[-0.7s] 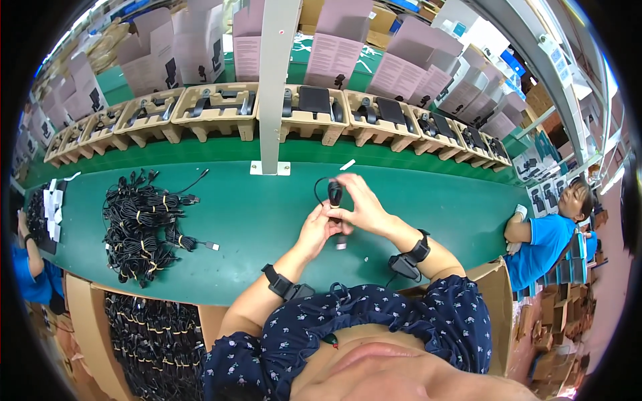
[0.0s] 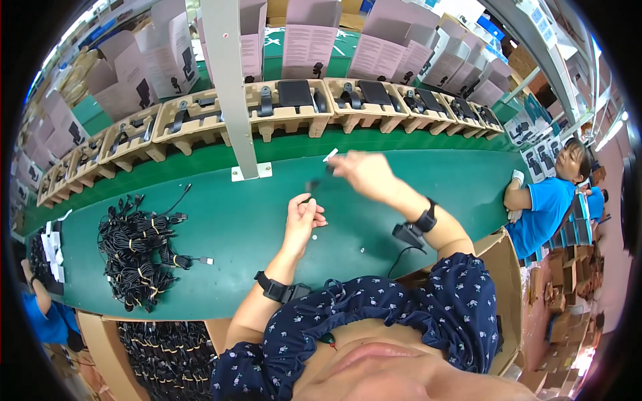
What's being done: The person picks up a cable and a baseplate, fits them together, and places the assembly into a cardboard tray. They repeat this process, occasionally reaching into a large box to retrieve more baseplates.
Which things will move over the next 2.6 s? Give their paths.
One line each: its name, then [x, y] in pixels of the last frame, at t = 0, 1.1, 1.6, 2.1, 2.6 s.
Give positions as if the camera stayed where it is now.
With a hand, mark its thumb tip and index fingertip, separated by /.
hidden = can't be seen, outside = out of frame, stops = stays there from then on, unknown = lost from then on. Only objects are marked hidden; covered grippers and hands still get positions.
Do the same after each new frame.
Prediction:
left hand: [314, 199]/[311, 196] [320, 210]/[321, 205] [318, 213]/[320, 208] [320, 209]/[322, 204] [333, 197]/[336, 196]
right hand: [340, 174]/[336, 162] [344, 78]/[352, 80] [348, 90]/[351, 89] [322, 90]/[325, 83] [173, 210]/[161, 201]

